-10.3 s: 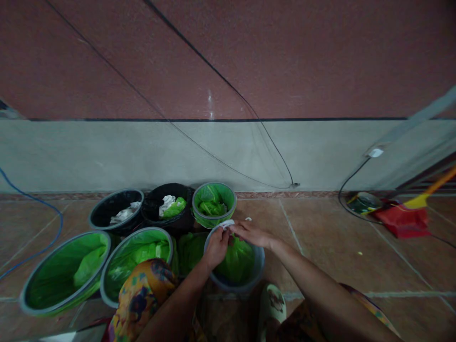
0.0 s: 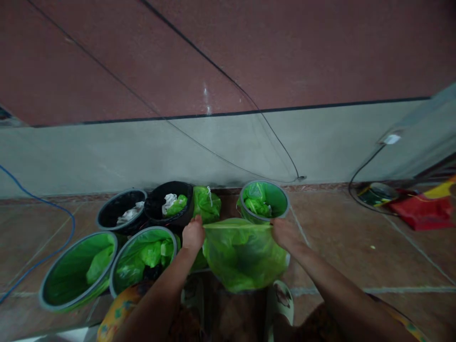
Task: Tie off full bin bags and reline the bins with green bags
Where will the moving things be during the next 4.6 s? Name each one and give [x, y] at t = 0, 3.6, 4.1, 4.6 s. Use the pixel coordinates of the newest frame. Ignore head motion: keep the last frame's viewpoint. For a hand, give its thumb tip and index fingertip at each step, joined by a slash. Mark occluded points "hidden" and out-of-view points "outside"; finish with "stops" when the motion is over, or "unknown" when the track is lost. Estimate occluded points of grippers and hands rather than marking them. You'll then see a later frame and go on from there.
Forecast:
empty green bin bag: [242, 253] [242, 251] [245, 255] [242, 265]
left hand: [198, 229]/[202, 225] [203, 235]/[204, 237] [204, 242]/[209, 240] [198, 236]/[203, 235]

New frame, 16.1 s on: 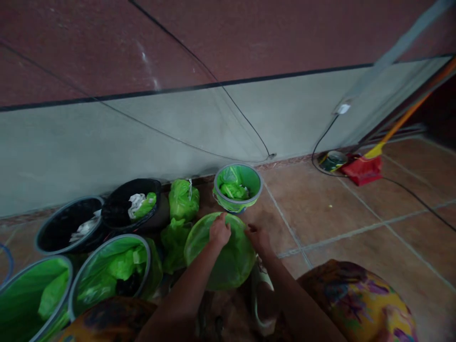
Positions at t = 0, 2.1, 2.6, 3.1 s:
right hand: [247, 229]/[247, 227] [262, 237]/[259, 234] [247, 246]/[247, 241] [249, 244]/[248, 239]

